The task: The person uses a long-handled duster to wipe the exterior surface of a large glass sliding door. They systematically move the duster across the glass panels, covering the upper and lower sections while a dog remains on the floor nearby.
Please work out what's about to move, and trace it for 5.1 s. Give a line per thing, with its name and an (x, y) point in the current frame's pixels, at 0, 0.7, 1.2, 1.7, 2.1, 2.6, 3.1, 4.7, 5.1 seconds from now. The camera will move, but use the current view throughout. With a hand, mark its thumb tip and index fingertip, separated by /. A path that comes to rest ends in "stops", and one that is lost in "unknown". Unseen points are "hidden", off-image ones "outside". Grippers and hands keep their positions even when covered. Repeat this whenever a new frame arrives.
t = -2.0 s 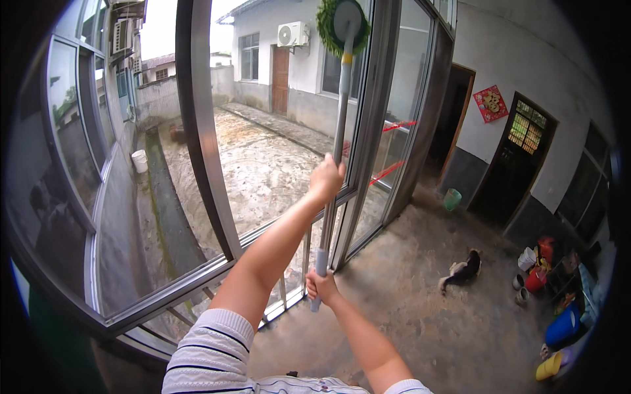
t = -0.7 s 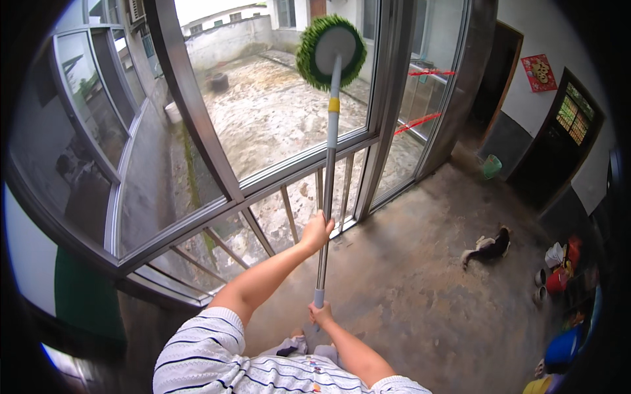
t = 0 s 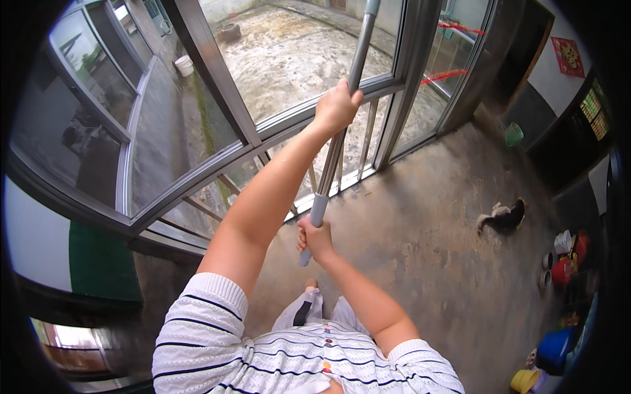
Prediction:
long-handled green duster: (362, 44) (302, 82) (311, 44) (301, 56) (313, 103) (334, 84) outside (414, 19) (428, 39)
left hand: (361, 93)/(347, 94) (314, 134)/(307, 141) (324, 85)/(315, 96) (329, 128)/(323, 136) (357, 188)/(349, 191) (382, 166)/(377, 172) (387, 30)/(385, 43) (429, 73)/(418, 79) (438, 89)/(421, 94)
right hand: (299, 222)/(305, 230) (292, 248)/(295, 253) (305, 162)/(311, 163) (321, 193)/(330, 190) (353, 237)/(361, 233) (379, 221)/(388, 216) (387, 109)/(396, 106) (427, 120)/(421, 140) (437, 140)/(429, 163)

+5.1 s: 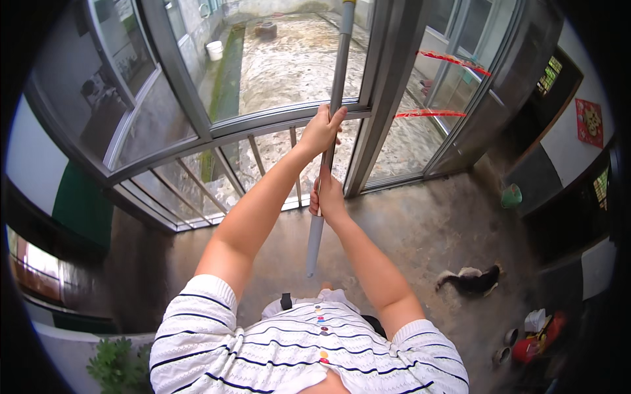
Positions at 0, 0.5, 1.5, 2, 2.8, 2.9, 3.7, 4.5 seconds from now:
long-handled green duster: (342, 54) (269, 83) (305, 142) (250, 106) (215, 128) (208, 120) (193, 182) (230, 179)
left hand: (344, 109)/(336, 115) (252, 200)/(254, 197) (249, 255)/(246, 230) (218, 267)/(210, 242) (199, 278)/(189, 252) (198, 276)/(189, 250) (197, 316)/(188, 296) (213, 310)/(202, 290)
right hand: (328, 163)/(320, 187) (260, 127)/(257, 149) (292, 159)/(294, 165) (239, 145)/(247, 146) (227, 150)/(230, 153) (221, 144)/(224, 146) (196, 216)/(202, 214) (223, 216)/(227, 220)

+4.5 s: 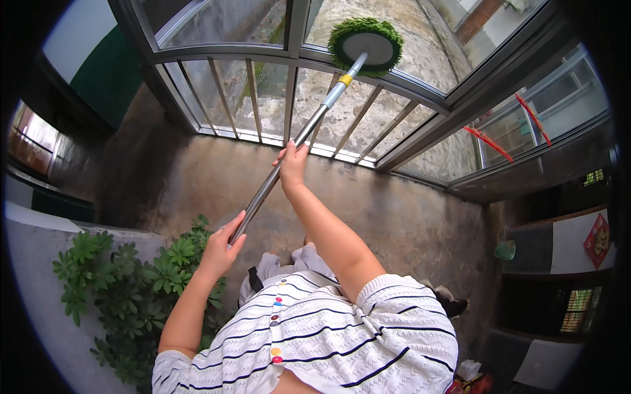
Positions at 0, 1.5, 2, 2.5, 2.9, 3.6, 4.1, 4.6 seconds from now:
long-handled green duster: (325, 106) (418, 92) outside outside hidden outside (408, 15) (440, 67)
left hand: (245, 238)/(243, 211) (305, 195)/(314, 169) (385, 69)/(381, 37) (364, 98)/(356, 71) (410, 15)/outside (418, 115)/(405, 120) (351, 160)/(341, 169) (356, 178)/(344, 180)
right hand: (292, 139)/(292, 145) (374, 114)/(371, 118) outside outside outside (462, 20)/(466, 24) (379, 61)/(392, 63) (402, 97)/(408, 100)

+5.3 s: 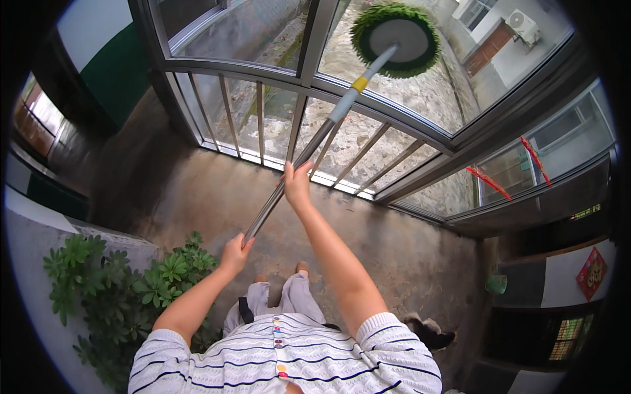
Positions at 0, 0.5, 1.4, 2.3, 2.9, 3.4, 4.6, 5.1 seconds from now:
long-handled green duster: (331, 121) (321, 151) (399, 159) (369, 135) (373, 104) (454, 61) (393, 84) (395, 89)
metal-framed sliding glass panel: (439, 44) (439, 44) (439, 44) (439, 44) (439, 44) (439, 44) (439, 44) (469, 22)
left hand: (255, 240)/(243, 246) (256, 267)/(245, 273) (375, 172)/(355, 170) (375, 136)/(368, 134) (367, 115)/(362, 114) (451, 70)/(448, 58) (400, 91)/(395, 95) (407, 97)/(397, 102)
right hand: (287, 162)/(298, 164) (287, 190)/(294, 194) (351, 174)/(353, 177) (410, 127)/(409, 134) (405, 80)/(411, 85) (486, 32)/(496, 43) (495, 84)/(502, 86) (501, 96)/(509, 104)

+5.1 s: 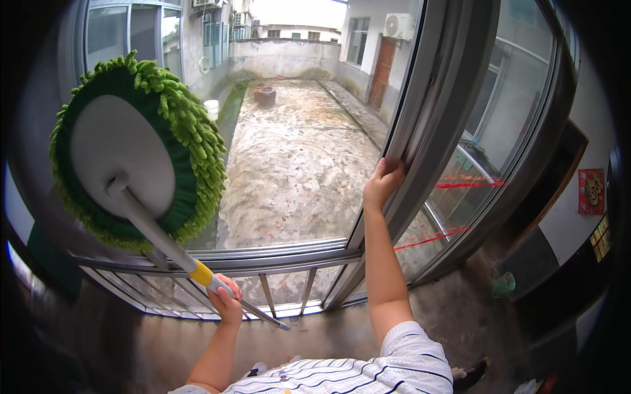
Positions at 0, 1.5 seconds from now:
long-handled green duster: (209, 280) (140, 299)
metal-framed sliding glass panel: (256, 108) (161, 108)
left hand: (220, 288)/(226, 285) (146, 308)/(155, 305)
right hand: (381, 160)/(399, 160) (206, 174)/(232, 156)

